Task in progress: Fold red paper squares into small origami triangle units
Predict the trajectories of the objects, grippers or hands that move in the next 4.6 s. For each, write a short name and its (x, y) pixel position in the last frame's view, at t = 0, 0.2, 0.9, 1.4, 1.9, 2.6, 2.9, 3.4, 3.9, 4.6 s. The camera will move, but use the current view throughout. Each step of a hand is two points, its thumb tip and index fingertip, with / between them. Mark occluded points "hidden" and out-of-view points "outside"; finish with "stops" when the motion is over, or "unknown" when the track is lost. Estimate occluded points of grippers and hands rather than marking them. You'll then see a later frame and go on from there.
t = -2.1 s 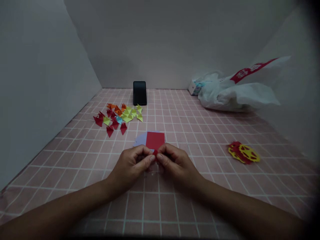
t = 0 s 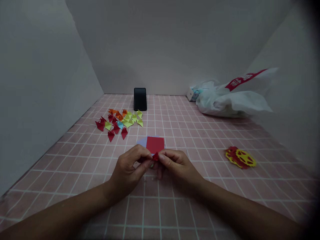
right hand: (157, 155)/(156, 168) (157, 154)/(157, 167) (158, 155)/(158, 165) (158, 154)/(158, 167) (157, 155)/(157, 165) (159, 159)/(158, 160) (160, 159)/(158, 160) (163, 161)/(156, 165) (162, 162)/(155, 166) (161, 161)/(158, 163)

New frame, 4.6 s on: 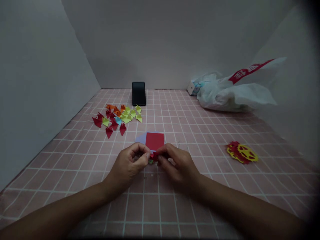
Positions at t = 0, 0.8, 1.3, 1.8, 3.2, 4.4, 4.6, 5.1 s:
left hand: (150, 154)/(148, 157) (152, 158)/(153, 155) (152, 160)/(154, 159) (150, 162)/(154, 163) (151, 151)/(152, 157) (154, 158)/(151, 148) (156, 161)/(154, 146) (153, 157)/(153, 154)

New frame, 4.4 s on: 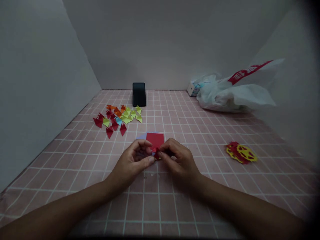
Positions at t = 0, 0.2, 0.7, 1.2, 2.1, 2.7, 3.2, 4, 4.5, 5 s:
small folded red origami unit: (155, 151) (155, 151) (153, 157) (135, 138) (98, 130) stops
left hand: (154, 157)/(151, 148) (156, 160)/(154, 146) (153, 157)/(153, 154) (133, 139)/(136, 138) (98, 129)/(99, 129) (93, 129)/(94, 124) (99, 130)/(99, 130) (97, 131)/(98, 128) stops
right hand: (160, 152)/(160, 156) (159, 153)/(158, 157) (157, 155)/(156, 160) (160, 152)/(158, 154) (160, 151)/(158, 156) (167, 139)/(165, 143) (166, 141)/(164, 143) (164, 143)/(162, 146) (163, 143)/(162, 147) (164, 143)/(162, 144)

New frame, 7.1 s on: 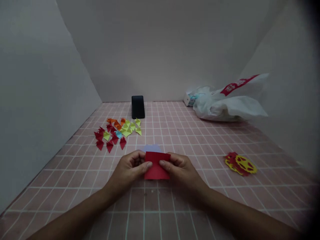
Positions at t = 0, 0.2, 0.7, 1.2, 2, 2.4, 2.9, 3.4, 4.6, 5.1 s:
red paper square: (157, 166) (155, 164) (155, 167) (154, 166) (154, 160) (153, 159) (152, 159) (155, 166) (154, 169) (154, 174)
left hand: (152, 161)/(148, 161) (151, 160)/(147, 162) (148, 161)/(147, 161) (144, 157)/(146, 156) (153, 161)/(150, 167) (151, 160)/(147, 167) (150, 158)/(146, 166) (153, 164)/(149, 170) (151, 164)/(148, 171) (153, 169)/(149, 175)
right hand: (158, 162)/(154, 162) (157, 165)/(151, 159) (161, 166)/(154, 162) (163, 168)/(160, 170) (163, 167)/(157, 169) (163, 169)/(155, 170) (161, 170)/(154, 175) (158, 162)/(158, 170) (159, 161)/(154, 160) (158, 165)/(158, 165)

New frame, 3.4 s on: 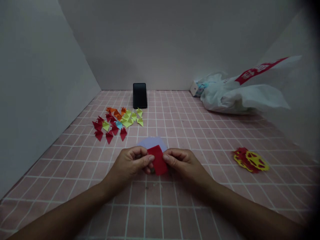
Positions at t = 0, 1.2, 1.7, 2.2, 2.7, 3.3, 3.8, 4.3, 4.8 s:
red paper square: (158, 160) (156, 163) (157, 169) (157, 173) (156, 173) (156, 180) (162, 171) (161, 175) (159, 170)
left hand: (155, 157)/(151, 163) (153, 157)/(150, 165) (155, 163)/(151, 169) (157, 165)/(155, 172) (157, 166)/(156, 172) (157, 168)/(156, 175) (161, 174)/(158, 180) (163, 171)/(158, 179) (162, 167)/(156, 176)
right hand: (161, 156)/(161, 164) (162, 155)/(157, 153) (162, 159)/(162, 159) (162, 161)/(163, 165) (161, 161)/(163, 165) (159, 164)/(164, 173) (164, 156)/(169, 165) (162, 157)/(168, 167) (161, 158)/(167, 166)

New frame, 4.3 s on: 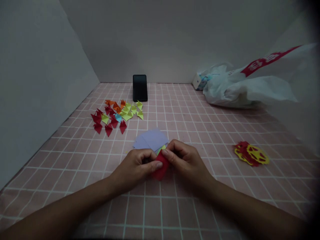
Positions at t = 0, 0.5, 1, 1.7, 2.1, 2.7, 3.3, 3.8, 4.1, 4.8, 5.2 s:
red paper square: (161, 167) (159, 162) (159, 158) (155, 150) (154, 148) (156, 158) (158, 161) (159, 158) (156, 161) stops
left hand: (163, 163)/(158, 171) (162, 159)/(156, 168) (161, 156)/(153, 165) (154, 150)/(147, 159) (154, 149)/(148, 157) (158, 151)/(149, 159) (158, 153)/(152, 164) (157, 153)/(154, 162) (158, 153)/(154, 159) (155, 153)/(151, 152) (154, 155)/(152, 155)
right hand: (162, 150)/(168, 159) (162, 150)/(167, 159) (160, 153)/(166, 164) (161, 152)/(165, 163) (162, 149)/(165, 159) (161, 150)/(166, 161) (160, 153)/(166, 165) (161, 150)/(164, 155) (160, 154)/(161, 152) (164, 154)/(163, 153) (165, 156)/(165, 155)

